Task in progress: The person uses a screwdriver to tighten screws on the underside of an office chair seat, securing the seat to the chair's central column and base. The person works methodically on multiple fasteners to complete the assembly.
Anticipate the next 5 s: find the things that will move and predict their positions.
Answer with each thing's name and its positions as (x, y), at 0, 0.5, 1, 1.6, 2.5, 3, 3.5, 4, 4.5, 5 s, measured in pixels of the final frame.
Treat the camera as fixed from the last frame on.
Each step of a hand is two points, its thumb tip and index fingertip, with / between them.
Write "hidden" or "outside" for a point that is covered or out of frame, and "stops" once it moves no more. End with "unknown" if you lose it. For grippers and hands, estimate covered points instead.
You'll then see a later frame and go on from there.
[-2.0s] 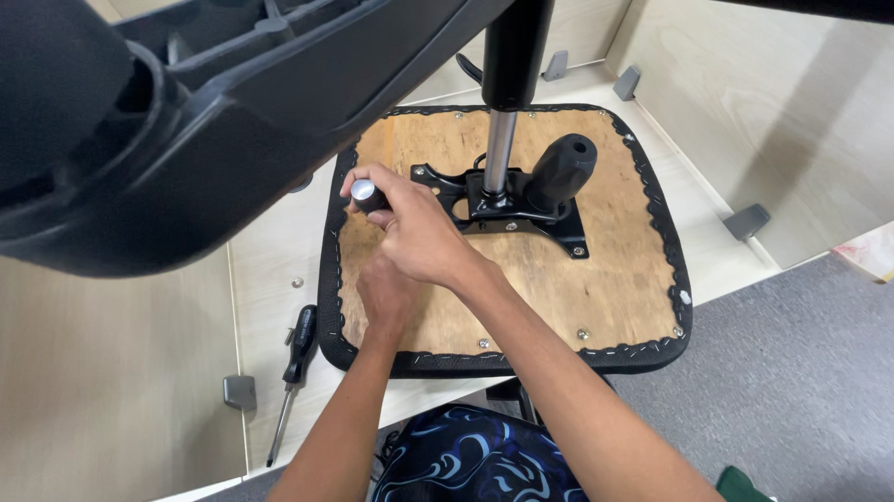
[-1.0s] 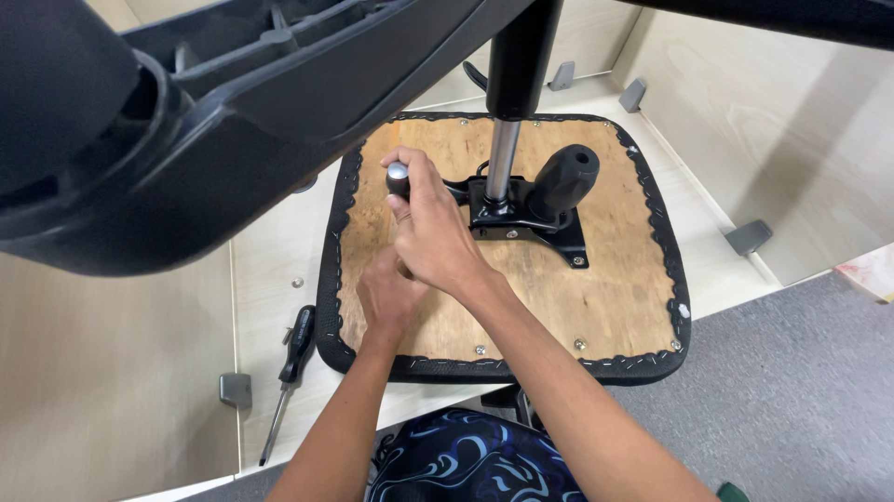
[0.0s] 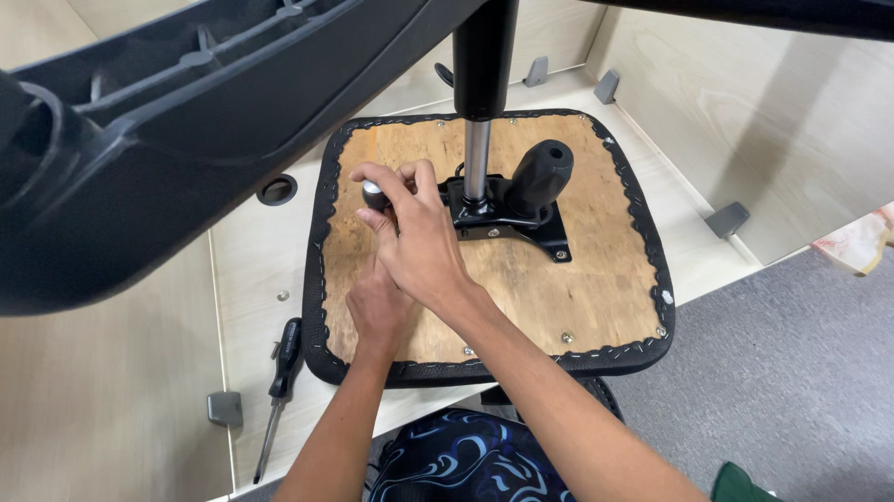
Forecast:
red and black screwdriver with silver cap: (374, 197) (372, 206) (372, 206) (381, 200) (382, 203) (376, 211) (390, 206) (381, 200) (363, 215) (369, 208)
left hand: (422, 271)/(399, 253) (421, 270)/(401, 253) (413, 262)/(398, 259) (412, 267)/(400, 263) (417, 269)/(398, 261) (433, 270)/(396, 253) (416, 267)/(396, 255) (414, 266)/(396, 262) (407, 256)/(387, 246) (415, 274)/(392, 250)
right hand: (364, 215)/(355, 179) (355, 224)/(347, 185) (403, 239)/(356, 179) (392, 211)/(354, 184) (400, 232)/(362, 186) (396, 235)/(353, 200) (402, 231)/(360, 201) (379, 219)/(353, 154) (333, 236)/(344, 205) (354, 231)/(352, 194)

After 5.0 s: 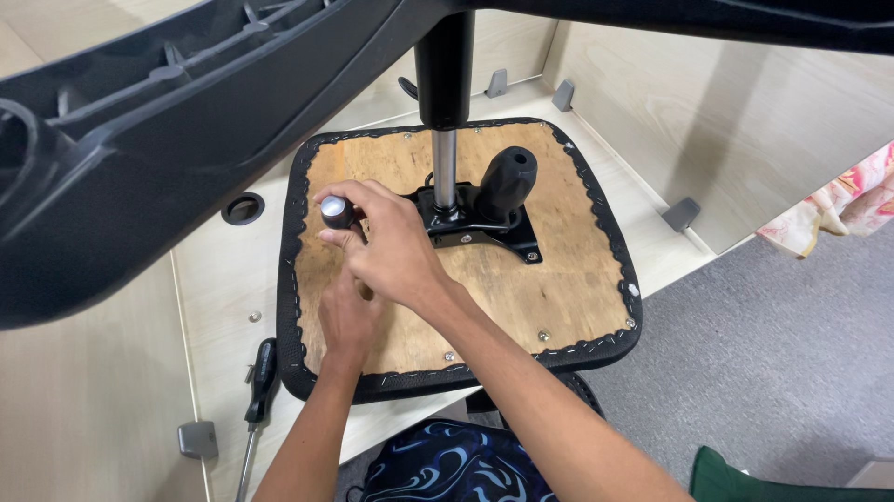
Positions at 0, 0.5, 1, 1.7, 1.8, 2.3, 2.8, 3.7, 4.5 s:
red and black screwdriver with silver cap: (339, 216) (339, 219) (344, 212) (360, 194) (359, 192) (336, 205) (338, 194) (328, 200) (336, 207)
right hand: (325, 240)/(321, 203) (327, 242)/(315, 203) (328, 232)/(321, 193) (340, 207)/(349, 170) (347, 205)/(346, 170) (313, 222)/(316, 183) (338, 206)/(315, 181) (324, 216)/(310, 194) (320, 226)/(309, 199)

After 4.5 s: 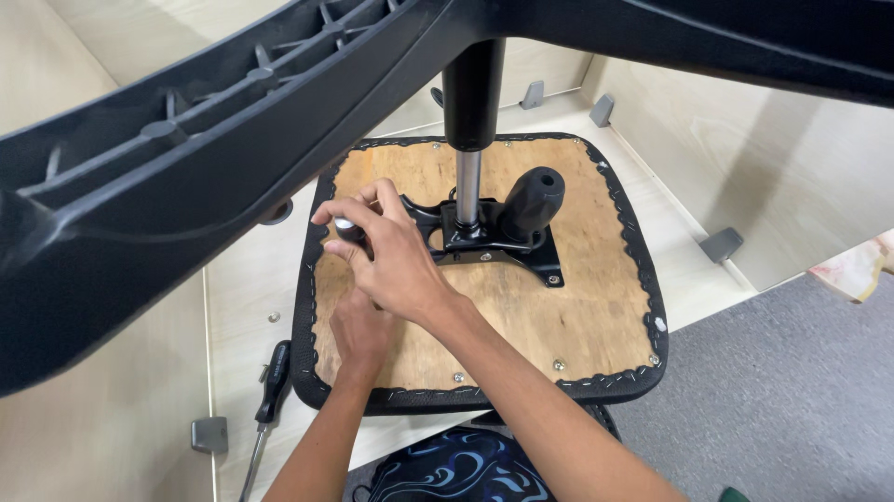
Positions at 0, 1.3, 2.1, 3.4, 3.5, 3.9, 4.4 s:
red and black screwdriver with silver cap: (351, 231) (360, 232) (358, 230) (378, 221) (379, 219) (359, 241) (391, 241)
left hand: (400, 294)/(382, 286) (397, 300)/(383, 292) (400, 301)/(381, 277) (396, 294)/(381, 290) (399, 295)/(384, 284) (403, 288)/(386, 273) (394, 277)/(385, 274)
right hand: (333, 249)/(323, 223) (339, 246)/(348, 221) (325, 250)/(348, 214) (348, 229)/(378, 205) (352, 229)/(377, 205) (343, 267)/(343, 234) (375, 253)/(367, 215)

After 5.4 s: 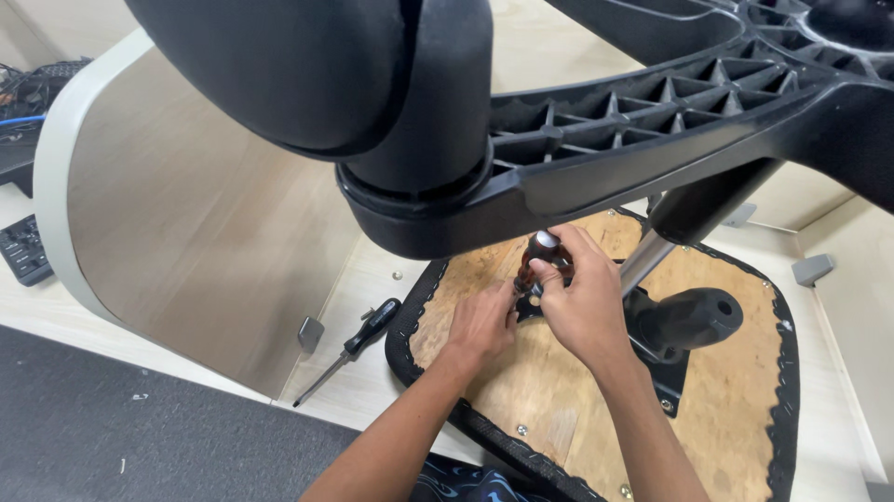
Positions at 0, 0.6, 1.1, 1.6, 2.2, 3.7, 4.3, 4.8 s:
red and black screwdriver with silver cap: (539, 255) (543, 257) (530, 253) (522, 254) (544, 247) (567, 308) (571, 298) (577, 320)
left hand: (514, 315)/(512, 292) (520, 322)/(520, 295) (524, 328)/(521, 316) (523, 334)/(522, 311) (521, 326)/(516, 311) (487, 333)/(500, 313) (484, 332)/(497, 316) (484, 335)/(490, 327)
right hand: (537, 262)/(543, 234) (540, 257)/(545, 240) (526, 264)/(525, 238) (516, 269)/(514, 235) (531, 251)/(546, 224) (570, 287)/(591, 257) (559, 286)/(595, 271) (573, 322)/(585, 308)

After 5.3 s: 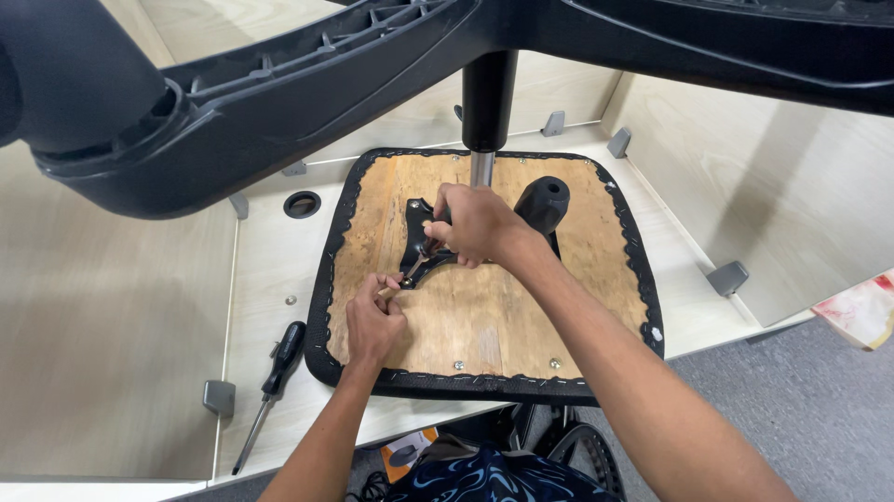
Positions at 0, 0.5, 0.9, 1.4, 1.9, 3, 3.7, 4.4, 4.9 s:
red and black screwdriver with silver cap: (434, 238) (434, 240) (428, 248) (440, 264) (450, 267) (469, 305) (469, 305) (463, 305) (462, 300)
left hand: (392, 306)/(394, 293) (391, 306)/(394, 295) (389, 305)/(395, 293) (392, 308)/(394, 283) (393, 306)/(397, 282) (408, 287)/(396, 256) (407, 275)/(407, 249) (409, 282)/(407, 262) (399, 288)/(402, 279)
right hand: (426, 228)/(443, 222) (436, 248)/(434, 230) (427, 257)/(431, 246) (446, 263)/(457, 260) (447, 276)/(470, 271) (475, 321)/(478, 301) (474, 321)/(478, 300) (468, 320)/(475, 301) (462, 315)/(468, 294)

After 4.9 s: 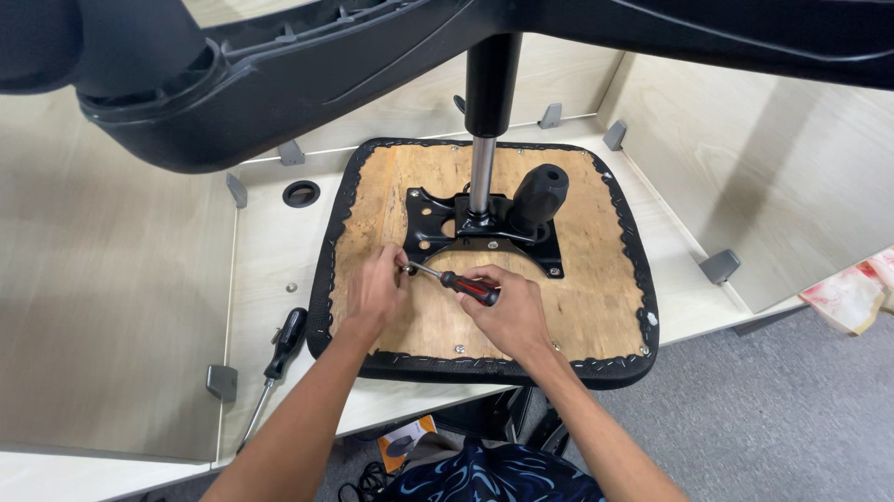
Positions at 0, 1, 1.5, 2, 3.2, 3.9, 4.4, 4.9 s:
red and black screwdriver with silver cap: (462, 284) (448, 246) (448, 241) (447, 239) (449, 233) (446, 227) (425, 217) (433, 225)
right hand: (462, 299)/(468, 278) (436, 250)/(452, 232) (436, 240)/(451, 228) (436, 240)/(451, 228) (437, 228)/(457, 218) (433, 221)/(453, 211) (429, 219)/(420, 211) (436, 231)/(432, 226)

